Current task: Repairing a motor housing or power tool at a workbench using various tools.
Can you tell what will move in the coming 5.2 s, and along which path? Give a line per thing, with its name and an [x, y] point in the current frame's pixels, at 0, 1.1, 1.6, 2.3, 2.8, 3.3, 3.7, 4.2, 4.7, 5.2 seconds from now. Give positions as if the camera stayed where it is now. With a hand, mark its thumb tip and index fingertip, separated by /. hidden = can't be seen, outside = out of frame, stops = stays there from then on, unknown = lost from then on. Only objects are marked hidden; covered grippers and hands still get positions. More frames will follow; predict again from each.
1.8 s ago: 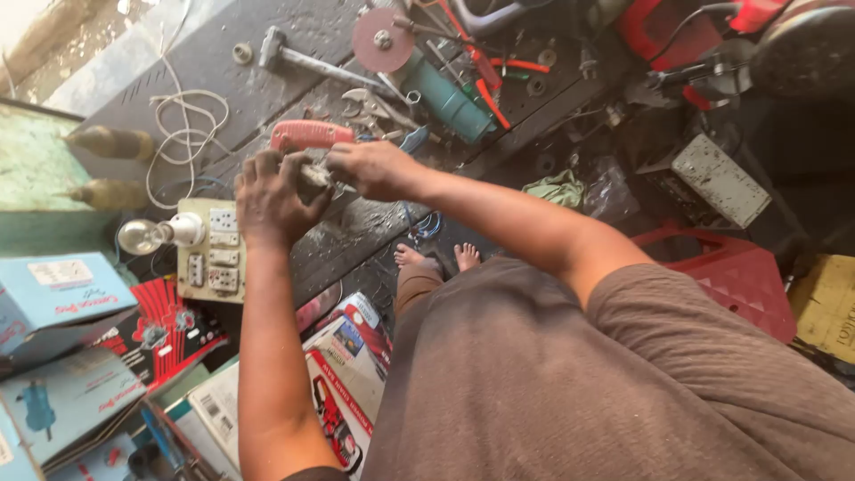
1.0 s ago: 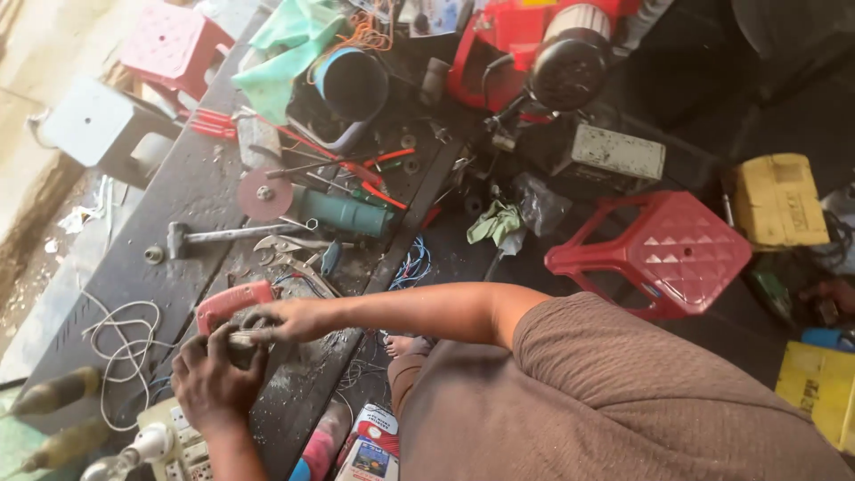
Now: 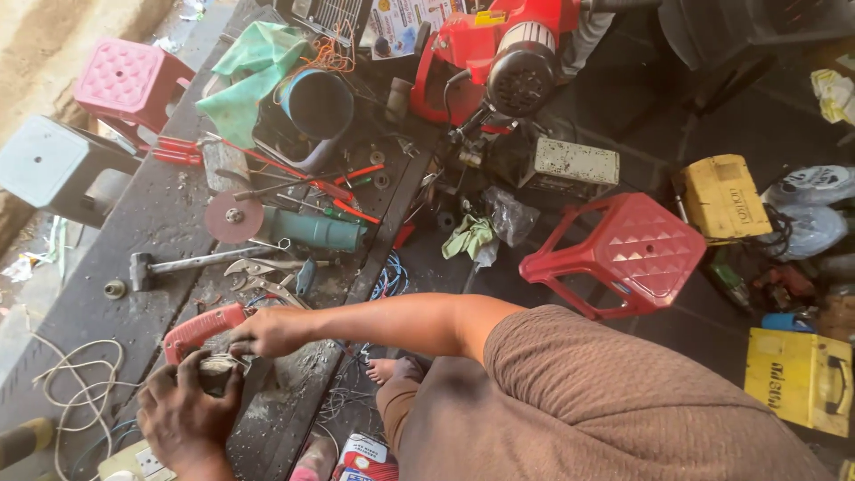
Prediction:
circular saw with red handle: [211, 351] [212, 343] [214, 346] [212, 333] [213, 336] [209, 337] [217, 339] [215, 335] [212, 336] [206, 360]
left hand: [239, 371]/[202, 359] [238, 367]/[201, 352] [242, 371]/[204, 352] [235, 360]/[203, 340] [236, 362]/[203, 346] [234, 358]/[197, 344] [241, 361]/[204, 344] [243, 358]/[207, 343] [244, 357]/[203, 341] [236, 367]/[197, 361]
right hand: [231, 355]/[240, 351] [243, 352]/[237, 346] [246, 352]/[244, 347] [257, 335]/[246, 334] [260, 344]/[248, 338] [232, 344]/[234, 338] [235, 341]/[231, 340] [225, 340]/[235, 337] [233, 344]/[230, 332] [252, 351]/[236, 353]

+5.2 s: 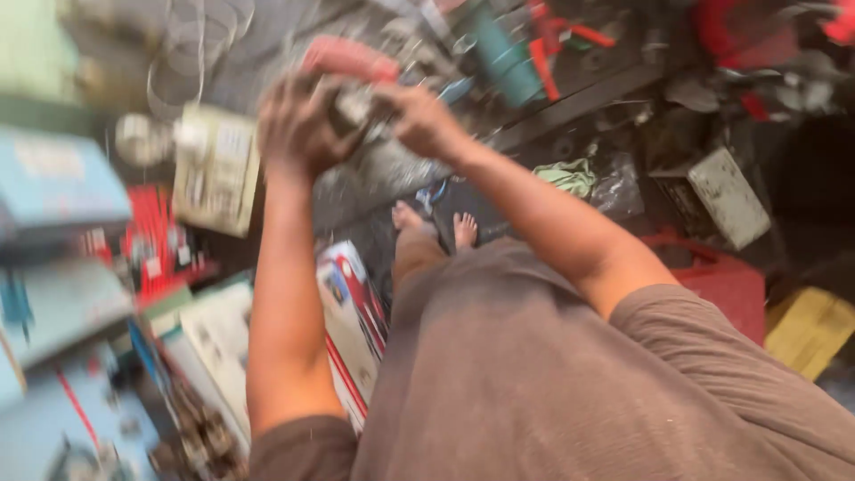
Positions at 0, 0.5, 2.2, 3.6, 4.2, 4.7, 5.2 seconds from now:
circular saw with red handle: [347, 88] [328, 88] hidden [315, 70] [308, 94] stops
left hand: [367, 119]/[343, 81] [353, 113]/[320, 72] unknown
right hand: [385, 118]/[372, 106] [364, 99]/[360, 94] [571, 206]/[572, 209] [554, 197]/[557, 200] [554, 195]/[557, 195] [558, 198]/[560, 200] [554, 202]/[557, 205]

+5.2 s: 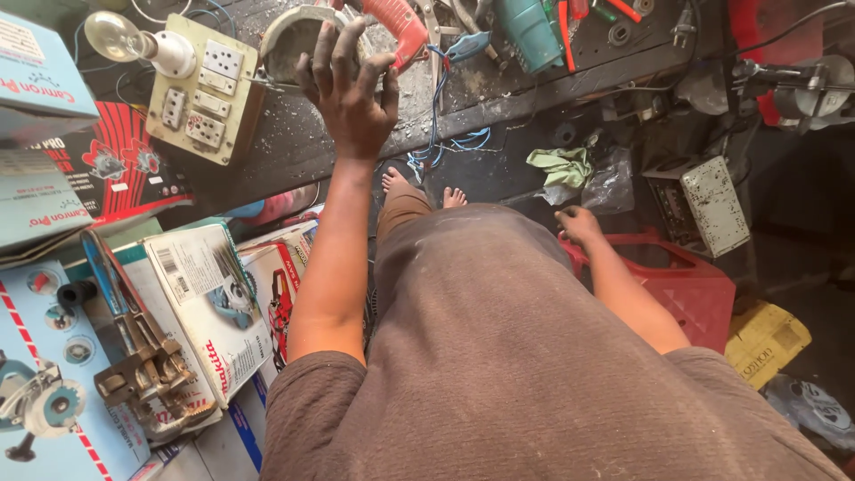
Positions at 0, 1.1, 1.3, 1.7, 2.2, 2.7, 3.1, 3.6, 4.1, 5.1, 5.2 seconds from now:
left hand: [390, 63]/[390, 62] [388, 69]/[390, 66] [386, 70]/[389, 67] [384, 74]/[382, 62] [377, 77]/[372, 57] [376, 75]/[372, 57] [383, 78]/[378, 69] [389, 68]/[382, 49] [386, 69]/[381, 44] [393, 61]/[390, 51] [393, 63]/[391, 52]
right hand: [555, 212]/[557, 215] [556, 206]/[558, 208] [556, 208]/[557, 210] [554, 208]/[555, 211] [551, 210]/[554, 212] [557, 206]/[559, 207] [550, 209]/[554, 208] [543, 193]/[547, 196] [543, 199]/[548, 199] stops

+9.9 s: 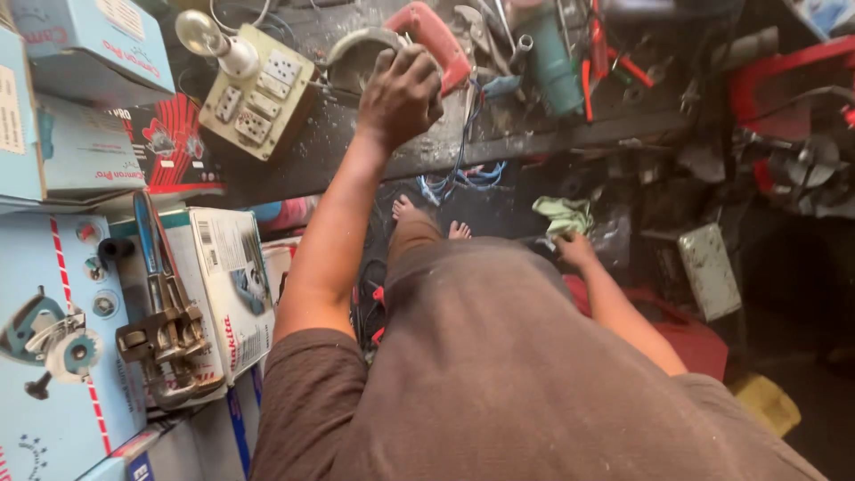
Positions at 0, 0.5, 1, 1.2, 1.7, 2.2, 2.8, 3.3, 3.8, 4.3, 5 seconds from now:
circular saw with red handle: [398, 51] [398, 51] [416, 77] [421, 82] [429, 90] [426, 89] [424, 85] [425, 83] [428, 85] [425, 85] [415, 66]
left hand: [432, 100]/[428, 91] [438, 105]/[434, 74] [441, 114]/[418, 62] [433, 115]/[423, 65] [437, 113]/[418, 71] [437, 109]/[415, 73] [434, 105]/[418, 70] [442, 108]/[416, 68] [444, 116]/[422, 68] [426, 132]/[422, 67] [441, 114]/[426, 56]
right hand: [552, 241]/[556, 242] [547, 248]/[552, 251] [445, 107]/[444, 103] [438, 104]/[443, 102] [439, 99]/[438, 107] [441, 92]/[442, 105] [432, 95]/[435, 107] [435, 93]/[434, 89] [447, 101]/[432, 82] [472, 131]/[463, 109] [479, 120]/[529, 71]

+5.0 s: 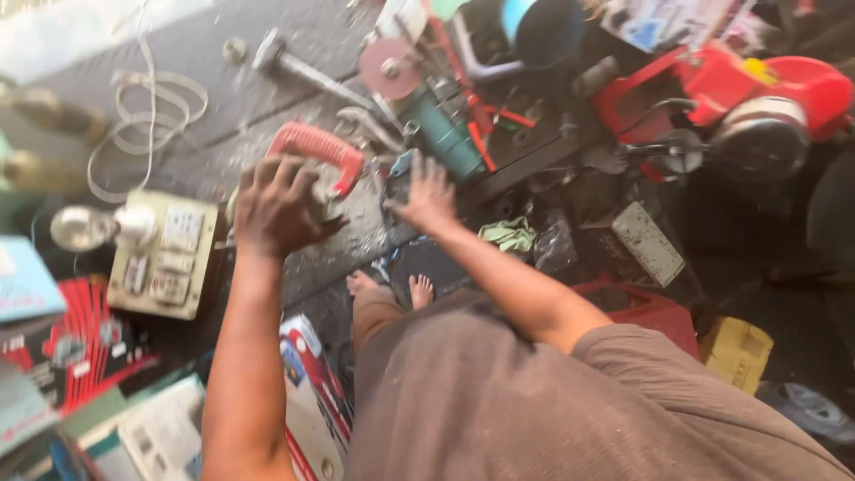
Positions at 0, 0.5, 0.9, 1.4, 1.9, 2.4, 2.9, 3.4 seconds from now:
large metal pliers: [374, 131] [386, 180] [388, 204] [397, 165] [383, 201] [357, 207] [361, 204] [400, 207]
left hand: [345, 222]/[315, 176] [349, 228]/[323, 173] [345, 225]/[307, 184] [342, 219]/[301, 180] [337, 225]/[302, 188] [336, 224]/[298, 183] [339, 226]/[298, 191] [335, 229]/[298, 194]
right hand: [386, 204]/[418, 150] [400, 206]/[413, 149] [405, 220]/[409, 182] [412, 197]/[410, 171] [386, 234]/[393, 233] [381, 214]/[386, 208] [377, 219]/[378, 208] [374, 223]/[384, 220]

